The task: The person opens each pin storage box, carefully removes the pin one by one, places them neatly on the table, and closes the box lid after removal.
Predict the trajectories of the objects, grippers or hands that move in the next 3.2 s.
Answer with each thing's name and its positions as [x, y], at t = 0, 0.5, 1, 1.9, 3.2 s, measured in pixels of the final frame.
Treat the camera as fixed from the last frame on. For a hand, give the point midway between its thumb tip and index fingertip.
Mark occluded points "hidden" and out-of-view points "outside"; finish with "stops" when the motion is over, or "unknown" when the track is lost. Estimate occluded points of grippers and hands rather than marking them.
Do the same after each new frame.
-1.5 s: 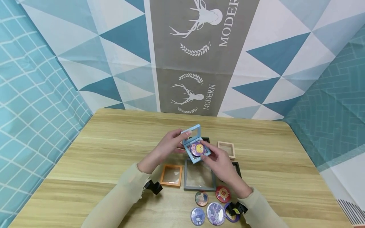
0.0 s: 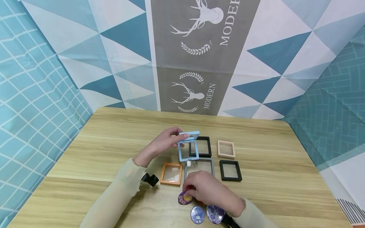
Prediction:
light blue pin storage box: [188, 146] [188, 148] [191, 148] [200, 148] [180, 143]
left hand: [182, 138] [183, 139] [185, 141] [194, 144] [172, 138]
right hand: [181, 195] [182, 192] [203, 151] [206, 144] [207, 144]

